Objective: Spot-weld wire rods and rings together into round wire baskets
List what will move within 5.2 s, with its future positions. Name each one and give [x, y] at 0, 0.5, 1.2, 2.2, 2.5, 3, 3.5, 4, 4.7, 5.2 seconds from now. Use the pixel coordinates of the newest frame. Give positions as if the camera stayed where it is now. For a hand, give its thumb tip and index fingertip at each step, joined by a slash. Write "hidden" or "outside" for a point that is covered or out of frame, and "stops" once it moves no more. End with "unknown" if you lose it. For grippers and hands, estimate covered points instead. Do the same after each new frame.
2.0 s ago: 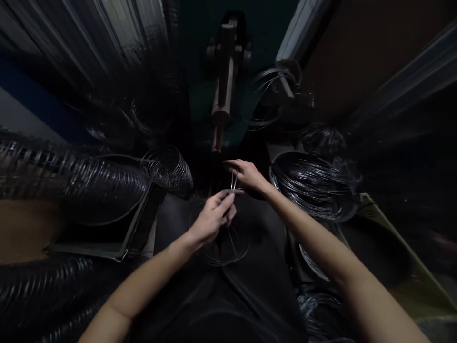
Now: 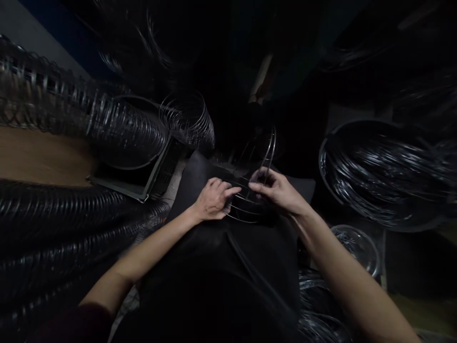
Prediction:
round wire basket with hoop handles: [246, 198] [259, 150] [253, 116] [251, 115] [247, 115] [243, 112] [251, 118] [228, 146] [229, 240] [228, 240]
left hand: [229, 203]/[240, 188] [241, 149]/[250, 127] [240, 120]/[243, 86] [233, 114]/[230, 73] [231, 113]/[224, 72] [227, 107]/[223, 71] [232, 115]/[224, 66] [225, 123]/[230, 106] [242, 156]/[241, 168] [240, 176]/[243, 170]
right hand: [248, 186]/[253, 182] [271, 108]/[275, 111] [268, 72]/[278, 79] [284, 54]/[289, 67] [275, 53]/[284, 64] [267, 48]/[281, 60] [278, 32]/[291, 41] [239, 135]/[238, 141] [284, 181]/[279, 170] [279, 195]/[276, 182]

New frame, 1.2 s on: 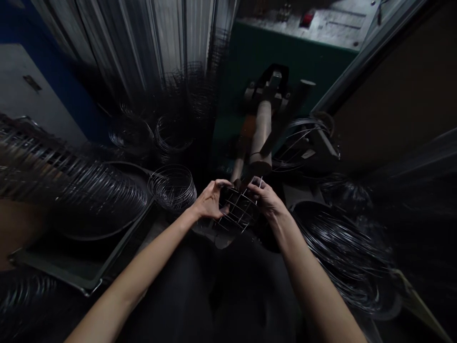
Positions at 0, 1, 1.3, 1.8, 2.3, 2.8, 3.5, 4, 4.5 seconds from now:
round wire basket with hoop handles: [237, 207] [235, 205] [232, 204] [229, 202] [235, 205] [218, 232] outside outside outside
left hand: [227, 206]/[229, 185] [221, 200]/[220, 176] [219, 200]/[216, 176] [216, 195]/[215, 174] [220, 200]/[216, 172] [217, 214]/[220, 197] [232, 245]/[230, 254] [228, 260]/[230, 250] [233, 241]/[236, 236]
right hand: [246, 184]/[251, 184] [253, 175]/[257, 179] [248, 173]/[254, 176] [243, 170]/[251, 173] [248, 159]/[255, 164] [228, 223]/[226, 226] [270, 271]/[263, 255] [267, 283]/[261, 264] [262, 263]/[250, 240]

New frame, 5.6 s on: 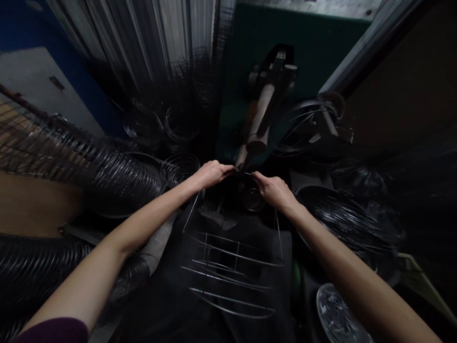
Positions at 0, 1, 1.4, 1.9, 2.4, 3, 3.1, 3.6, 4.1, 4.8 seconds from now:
round wire basket with hoop handles: [230, 262] [231, 255] [229, 255] [231, 251] [231, 249] [231, 250] [233, 247] [229, 252] [225, 223] [227, 199]
left hand: [232, 173]/[235, 171] [228, 172]/[232, 170] [229, 172]/[230, 170] [228, 173]/[229, 170] [228, 171]/[222, 172] [230, 172]/[225, 173] [231, 172]/[226, 173] [185, 231]/[195, 241] [190, 206]/[193, 215] [208, 184]/[202, 189]
right hand: [256, 180]/[251, 176] [254, 179]/[249, 174] [253, 178]/[249, 176] [253, 178]/[251, 176] [255, 179]/[254, 184] [259, 183]/[256, 188] [260, 190]/[258, 195] [285, 211]/[275, 209] [331, 290]/[330, 284] [350, 325]/[340, 313]

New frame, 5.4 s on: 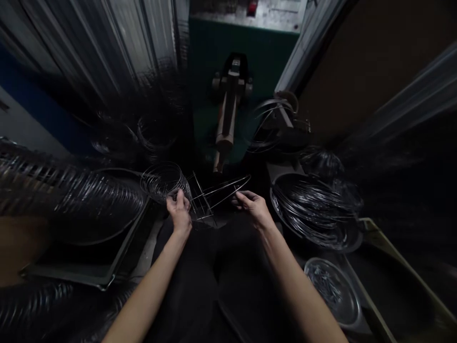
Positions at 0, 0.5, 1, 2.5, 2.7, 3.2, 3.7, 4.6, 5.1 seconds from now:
round wire basket with hoop handles: [204, 198] [195, 190] [191, 191] [189, 191] [197, 203] [201, 217] [205, 210] [194, 197] [189, 193]
short wire pin: [236, 190] [224, 181] [221, 179] hidden hidden hidden hidden hidden hidden
left hand: [183, 189]/[179, 192] [175, 180]/[172, 184] [173, 178]/[170, 183] [170, 179]/[167, 180] [186, 212]/[182, 204] [175, 207]/[182, 213] [185, 203]/[188, 209] [172, 194]/[178, 196] [170, 191]/[177, 193]
right hand: [235, 192]/[235, 194] [224, 183]/[227, 187] [220, 180]/[224, 185] [201, 196]/[201, 197] [198, 187]/[197, 186] [230, 245]/[225, 243] [316, 286]/[318, 289] [227, 186]/[230, 189] [219, 180]/[224, 183]

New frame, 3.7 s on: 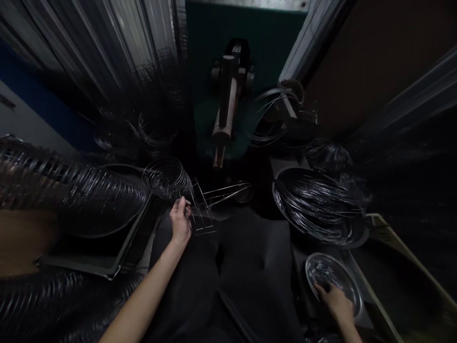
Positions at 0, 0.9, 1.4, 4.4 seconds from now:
round wire basket with hoop handles: [204, 205] [192, 192] [188, 188] hidden
left hand: [184, 198]/[187, 204] [170, 189]/[177, 191] [169, 186]/[176, 188] [91, 297]/[94, 287]
right hand: [318, 281]/[319, 284] [226, 180]/[229, 184] [218, 174]/[223, 177] [292, 251]/[298, 239]

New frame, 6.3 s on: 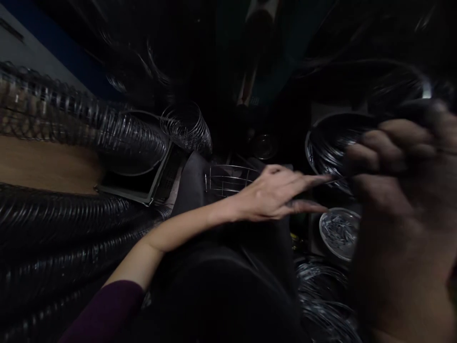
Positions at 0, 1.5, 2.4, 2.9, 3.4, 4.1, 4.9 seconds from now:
round wire basket: [230, 181] [239, 159] [240, 113] [240, 110] [239, 111] [244, 117] [244, 117]
long curved wire rod: [400, 67] [247, 109] [249, 83] [251, 83] hidden hidden hidden
left hand: [317, 196]/[320, 178] [228, 163]/[229, 141] [234, 120]/[231, 95] [233, 118]/[231, 94] [237, 114]/[228, 88] [213, 139]/[202, 122] [264, 197]/[273, 194]
right hand: [424, 104]/[355, 94] [238, 119]/[240, 126] [243, 68]/[251, 75] [241, 65]/[248, 72] [248, 65]/[254, 66] [337, 176]/[339, 175] [353, 189]/[343, 187]

